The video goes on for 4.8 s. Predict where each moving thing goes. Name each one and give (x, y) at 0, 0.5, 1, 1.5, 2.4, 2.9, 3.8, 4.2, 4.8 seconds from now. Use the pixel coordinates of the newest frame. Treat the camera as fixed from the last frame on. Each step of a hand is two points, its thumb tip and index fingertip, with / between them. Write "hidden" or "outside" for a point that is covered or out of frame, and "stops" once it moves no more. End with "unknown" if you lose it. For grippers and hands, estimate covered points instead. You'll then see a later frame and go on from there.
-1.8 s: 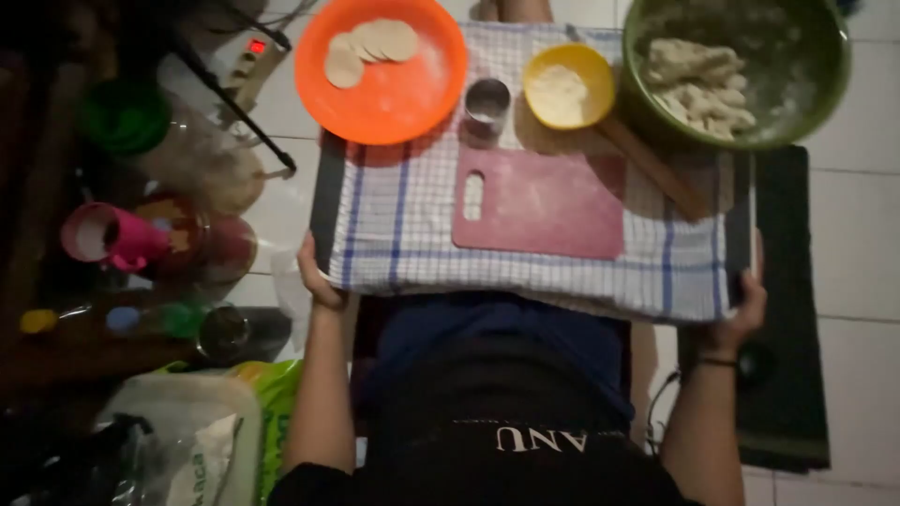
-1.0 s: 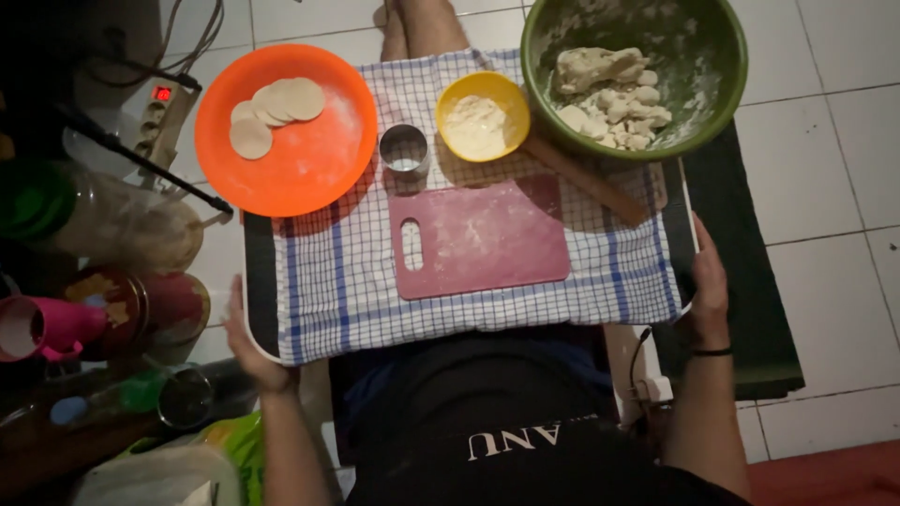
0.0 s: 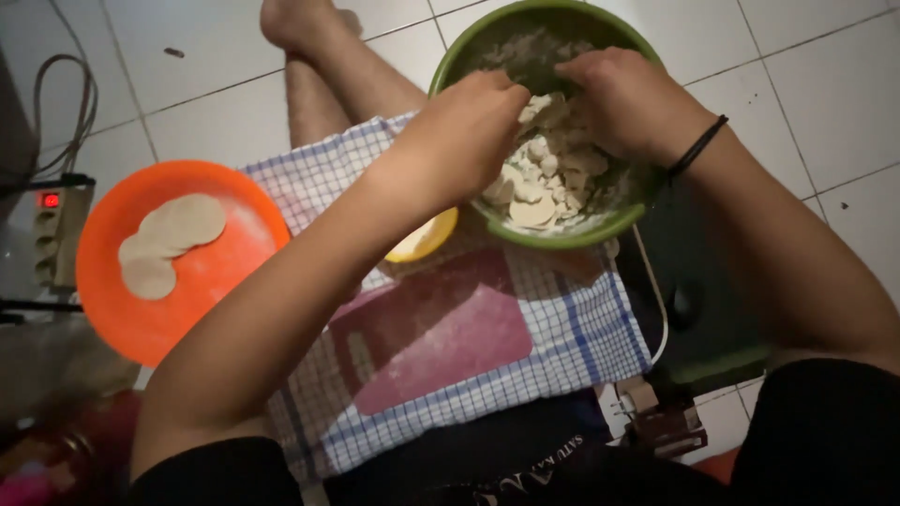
left hand: (511, 129)/(508, 118) (491, 130)/(497, 114) (487, 113)/(488, 102) (519, 124)/(516, 107) (515, 138)/(515, 114) (503, 155)/(523, 117) (533, 164)/(531, 125) (513, 146)/(525, 114) (500, 156)/(523, 121)
right hand: (591, 109)/(563, 72) (574, 99)/(556, 84) (592, 140)/(574, 123) (565, 202)/(570, 195) (562, 146)/(557, 119) (558, 142)/(547, 111) (540, 187)/(501, 126) (563, 157)/(554, 97) (564, 146)/(554, 111)

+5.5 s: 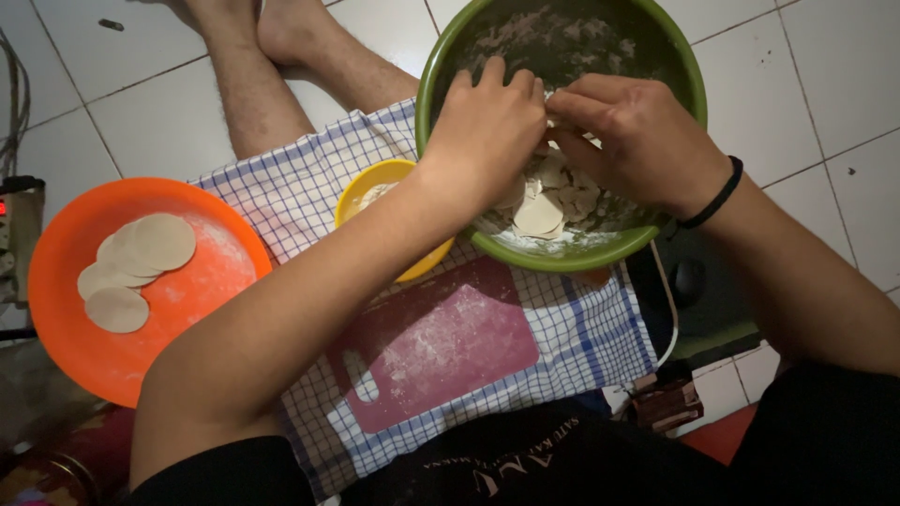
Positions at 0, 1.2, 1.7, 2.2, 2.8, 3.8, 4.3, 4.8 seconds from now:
small piece of dough: hidden (588, 78) (599, 62) (590, 63) (557, 102) (583, 71) (566, 76) (564, 100)
large lump of dough: hidden (545, 110) (542, 101) (543, 110) hidden (542, 101) (506, 121) (506, 121)
left hand: (505, 148)/(516, 108) (499, 128)/(507, 106) (515, 133)/(502, 97) (510, 130)/(512, 102) (518, 124)/(518, 107) (497, 120)/(510, 88) (724, 378)/(752, 351) (678, 284)/(688, 291)
right hand: (566, 136)/(546, 110) (575, 90)/(573, 73) (586, 71)/(584, 46) (578, 80)/(576, 45) (562, 116)/(556, 87) (580, 106)/(570, 53) (576, 83)/(554, 50) (568, 107)/(537, 110)

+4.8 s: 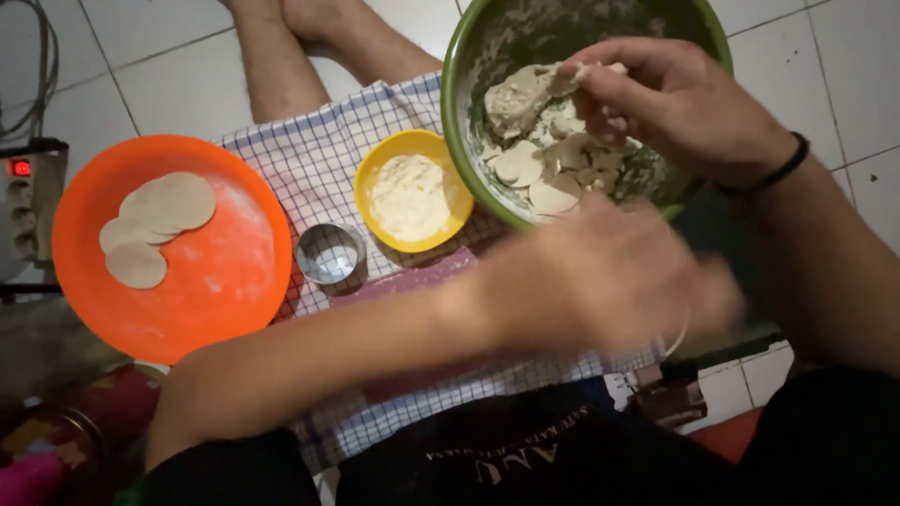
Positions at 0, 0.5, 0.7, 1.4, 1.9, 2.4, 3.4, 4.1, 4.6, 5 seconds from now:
small piece of dough: (591, 72) (584, 63) (582, 60) (573, 49) (574, 34) (607, 24) (604, 15) (453, 271) (461, 306) (451, 313)
left hand: (699, 256)/(709, 262) (661, 388)/(699, 369) (648, 402)/(654, 399) (556, 161)/(561, 165) (517, 35)/outside (521, 36)/outside (520, 25)/outside (420, 331)/(411, 294) (407, 337)/(405, 312) (431, 351)/(428, 324)
right hand: (594, 79)/(562, 82) (569, 23)/(578, 76) (572, 22)/(576, 70) (577, 50)/(563, 51) (584, 63)/(545, 18) (595, 41)/(577, 26) (590, 29)/(582, 19) (465, 302)/(439, 261) (453, 335)/(451, 283) (443, 335)/(445, 299)

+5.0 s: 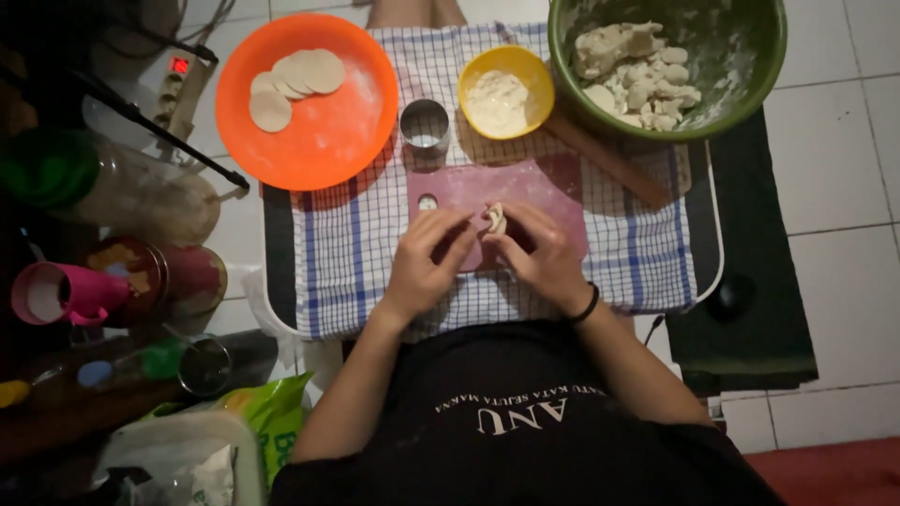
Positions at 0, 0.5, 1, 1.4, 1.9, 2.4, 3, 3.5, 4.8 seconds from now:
small piece of dough: (495, 219) (499, 187) (496, 189) (493, 190) (475, 188) (484, 208) (480, 202) (477, 189) (478, 203)
left hand: (473, 234)/(476, 212) (509, 220)/(500, 168) (497, 203)/(503, 168) (492, 200)/(501, 169) (486, 202)/(490, 178) (483, 224)/(492, 197) (484, 213)/(487, 190) (480, 203)/(483, 181) (487, 220)/(484, 193)
right hand: (483, 239)/(493, 205) (489, 201)/(488, 205) (478, 230)/(468, 198) (490, 232)/(474, 193) (546, 170)/(557, 140) (628, 123)/(650, 55) (597, 131)/(608, 80) (507, 164)/(502, 165) (500, 169)/(502, 194)

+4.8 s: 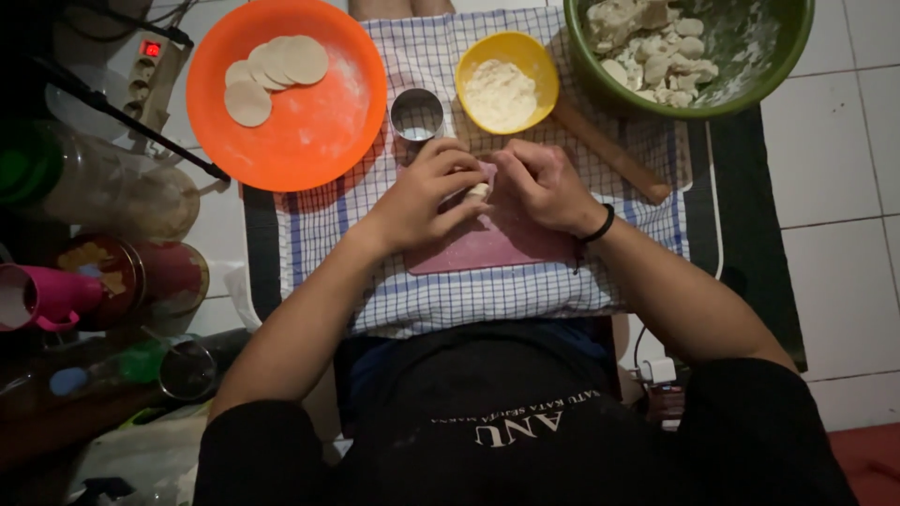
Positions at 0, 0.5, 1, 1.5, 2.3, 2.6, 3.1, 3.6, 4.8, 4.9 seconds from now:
metal ring cutter: (416, 117) (416, 117) (416, 117) (416, 117) (416, 117) (416, 117) (416, 117) (417, 98) stops
left hand: (487, 208)/(485, 179) (488, 212)/(481, 184) (482, 197)/(480, 160) (480, 200)/(481, 141) (479, 196)/(484, 149) (475, 192)/(482, 152) (453, 161)/(451, 139) (422, 127)/(423, 117) (456, 151)/(473, 129) (455, 150)/(469, 129)
right hand: (502, 154)/(503, 180) (487, 168)/(487, 183) (482, 176)/(474, 164) (477, 196)/(482, 191) (474, 186)/(480, 190) (480, 180)/(477, 186) (487, 171)/(476, 177) (470, 198)/(460, 168) (467, 216)/(461, 212) (467, 220)/(461, 214)

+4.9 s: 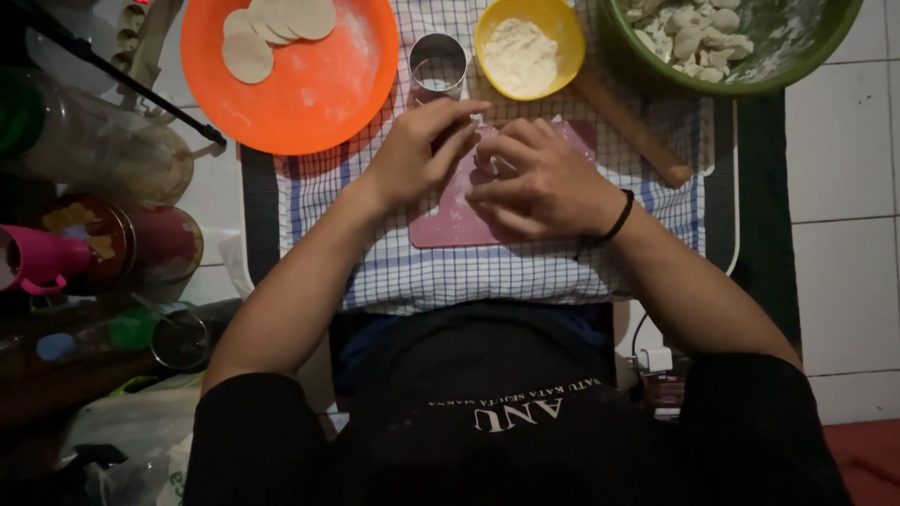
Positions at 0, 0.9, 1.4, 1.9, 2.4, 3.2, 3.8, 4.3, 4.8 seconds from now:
left hand: (471, 126)/(487, 104) (492, 181)/(494, 128) (485, 176)/(494, 142) (494, 170)/(490, 137) (489, 177)/(496, 141) (491, 204)/(498, 164) (490, 186)/(492, 153) stops
right hand: (479, 202)/(473, 195) (498, 180)/(488, 159) (521, 128)/(513, 62) (516, 119)/(509, 63) (521, 106)/(519, 73) (511, 160)/(510, 158) (521, 150)/(512, 154) (516, 150)/(514, 149) (499, 160)/(496, 153)

